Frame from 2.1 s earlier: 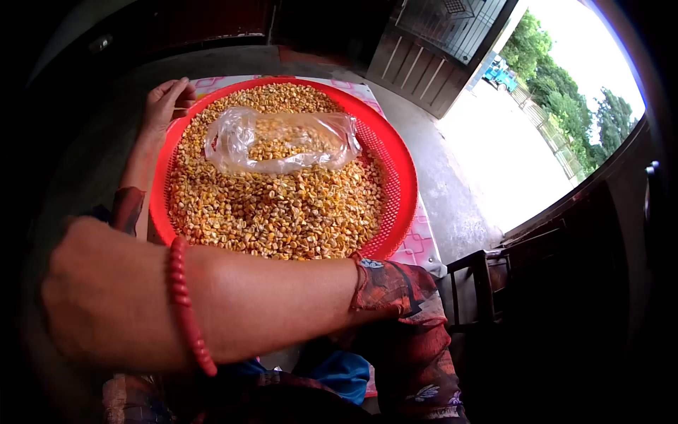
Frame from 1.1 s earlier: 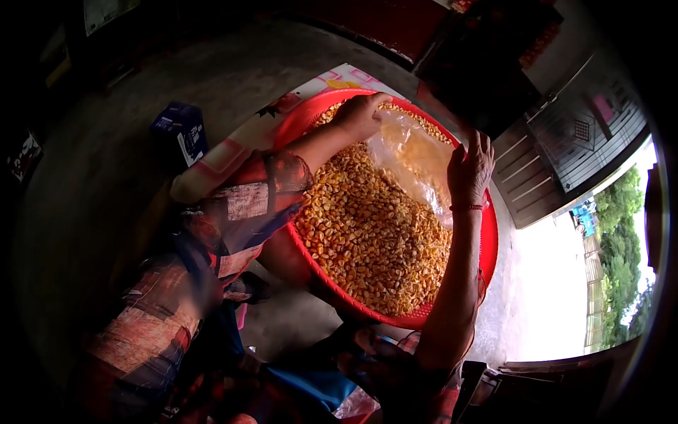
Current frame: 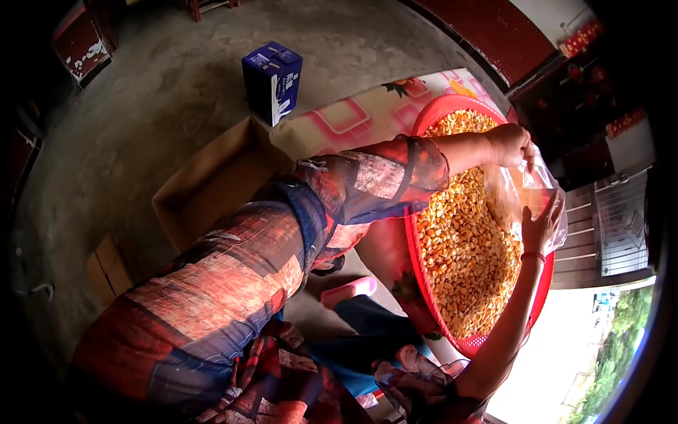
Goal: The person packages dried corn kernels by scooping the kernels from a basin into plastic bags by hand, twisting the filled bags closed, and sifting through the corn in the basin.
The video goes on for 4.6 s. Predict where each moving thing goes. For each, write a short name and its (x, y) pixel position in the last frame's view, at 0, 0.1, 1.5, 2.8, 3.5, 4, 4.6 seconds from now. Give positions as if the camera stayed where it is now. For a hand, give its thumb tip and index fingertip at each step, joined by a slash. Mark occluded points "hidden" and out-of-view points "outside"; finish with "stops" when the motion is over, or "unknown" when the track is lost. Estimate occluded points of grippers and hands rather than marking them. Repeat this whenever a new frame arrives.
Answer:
left hand: (525, 159)/(536, 168) (513, 160)/(521, 169) (517, 168)/(535, 155) (525, 168)/(546, 157) (504, 169)/(537, 146) (532, 170)/(553, 172) (508, 196)/(498, 195)
right hand: (527, 208)/(554, 190) (519, 213)/(539, 190) (501, 189)/(495, 195) (551, 213)/(564, 205) (536, 213)/(538, 205) (513, 206)/(515, 195) (534, 201)/(540, 192)

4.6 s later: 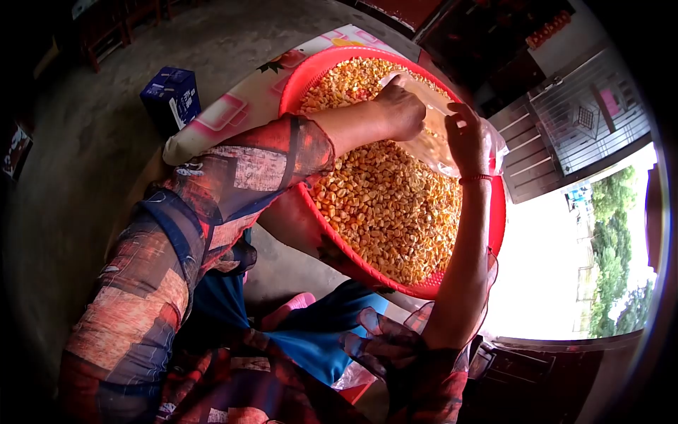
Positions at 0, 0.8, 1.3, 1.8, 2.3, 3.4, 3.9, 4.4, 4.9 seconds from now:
clear plastic bag with corn kernels: (436, 127) (431, 124) (432, 125) (441, 124) (437, 134) (449, 132) (439, 132) (439, 128) (435, 128)
left hand: (415, 124)/(404, 127) (411, 90)/(422, 92) (401, 91)/(388, 59) (415, 95)/(410, 73) (423, 98)/(426, 86) (420, 89)/(448, 67) (410, 89)/(432, 85) (400, 66)/(411, 71) (403, 78)/(410, 84)
right hand: (447, 119)/(450, 108) (441, 115)/(439, 112) (339, 146)/(340, 131) (380, 119)/(378, 116) (471, 123)/(456, 124) (347, 142)/(352, 141) (430, 105)/(430, 108) (381, 123)/(382, 120) (342, 153)/(349, 152)

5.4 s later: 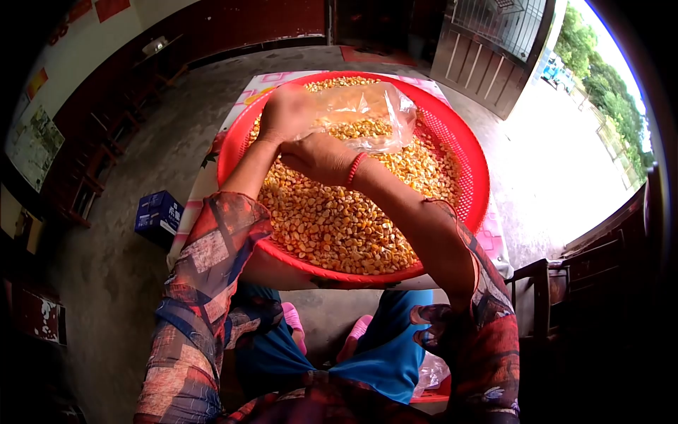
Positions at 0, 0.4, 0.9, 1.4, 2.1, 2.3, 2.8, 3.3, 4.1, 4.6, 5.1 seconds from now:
clear plastic bag with corn kernels: (358, 118) (348, 122) (351, 120) (351, 124) (350, 115) (358, 119) (349, 120) (337, 122) (342, 119) (341, 118) (331, 117)
left hand: (303, 106)/(310, 102) (301, 94)/(309, 88) (307, 134)/(302, 130) (317, 139)/(310, 131) (288, 50)/(291, 68) (377, 62)/(366, 83) (355, 106)/(350, 116) (320, 125)/(324, 118) (309, 101)/(319, 90) (338, 135)/(343, 129) (354, 167)/(358, 146)
right hand: (283, 161)/(284, 157) (356, 101)/(357, 104) (377, 105)/(373, 79) (358, 101)/(350, 90) (313, 165)/(301, 138) (307, 171)/(295, 147) (312, 166)/(300, 154) (362, 120)/(356, 109) (275, 196)/(274, 183) (292, 189)/(296, 184) (343, 93)/(337, 105)

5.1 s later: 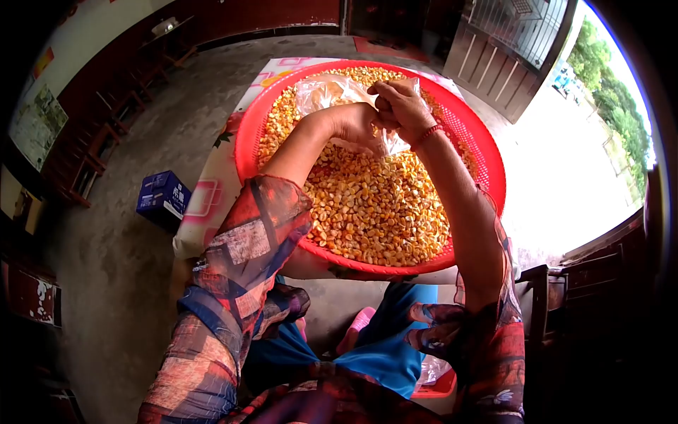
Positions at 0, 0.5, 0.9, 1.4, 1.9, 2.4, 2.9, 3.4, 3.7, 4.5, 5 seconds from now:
clear plastic bag with corn kernels: (360, 106) (352, 110) (353, 112) (380, 109) (375, 100) (378, 117) (372, 116) (351, 113) (359, 110) (373, 117) (374, 112)
left hand: (379, 158)/(382, 137) (392, 162)/(388, 142) (341, 118)/(346, 112) (370, 136)/(378, 76) (351, 58)/(364, 53) (357, 113)/(350, 83) (322, 89)/(326, 81) (333, 79)/(333, 83) (336, 84)/(335, 75) (359, 114)/(341, 103) (351, 80)/(354, 79)
right hand: (376, 83)/(369, 94) (390, 75)/(383, 84) (367, 103)/(363, 114) (417, 118)/(413, 89) (356, 113)/(362, 113) (300, 179)/(293, 168) (299, 176)/(300, 175) (362, 87)/(360, 102) (381, 101)/(377, 92) (422, 119)/(422, 115) (429, 131)/(429, 91)

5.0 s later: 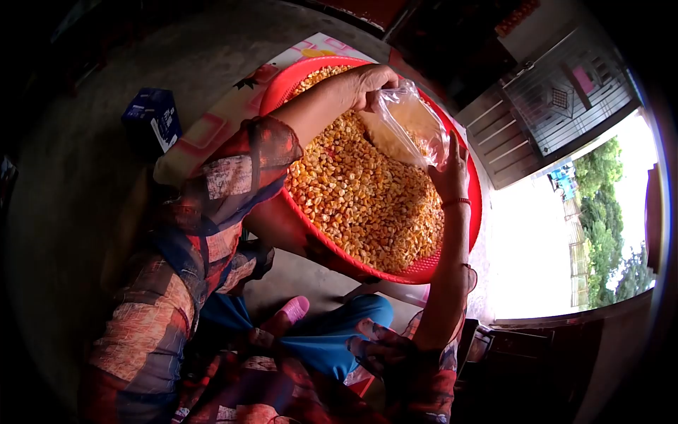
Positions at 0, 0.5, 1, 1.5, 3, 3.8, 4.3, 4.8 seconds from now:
clear plastic bag with corn kernels: (408, 127) (404, 130) (415, 144) (411, 136) (416, 139) (422, 128) stops
left hand: (395, 90)/(398, 90) (400, 89)/(395, 102) (407, 108)/(399, 114) (397, 108)/(394, 106) (389, 134)/(389, 106) (445, 200)/(447, 192) (451, 205)/(441, 189) (442, 106)/(428, 114)
right hand: (435, 164)/(452, 131) (401, 142)/(403, 138) (337, 174)/(339, 168) (372, 121)/(372, 134) (437, 140)/(446, 133) (464, 174)/(476, 162) stops

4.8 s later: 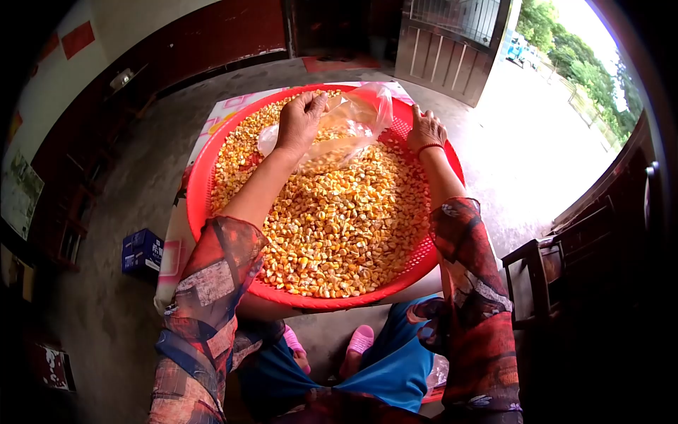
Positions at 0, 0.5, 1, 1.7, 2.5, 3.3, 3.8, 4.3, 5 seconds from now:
left hand: (326, 93)/(323, 110) (374, 146)/(370, 145) (396, 202)/(384, 196) (316, 83)/(322, 97) (288, 136)/(287, 131) (360, 169)/(371, 159) (307, 142)/(315, 142) (303, 152)/(304, 119) (315, 122)/(319, 107)
right hand: (416, 127)/(415, 107) (415, 129)/(416, 108) (415, 131)/(417, 108) (416, 128)/(416, 108) (417, 129)/(416, 109) (417, 129)/(416, 108) (382, 95)/(385, 79) (344, 122)/(329, 107) (370, 105)/(371, 106)

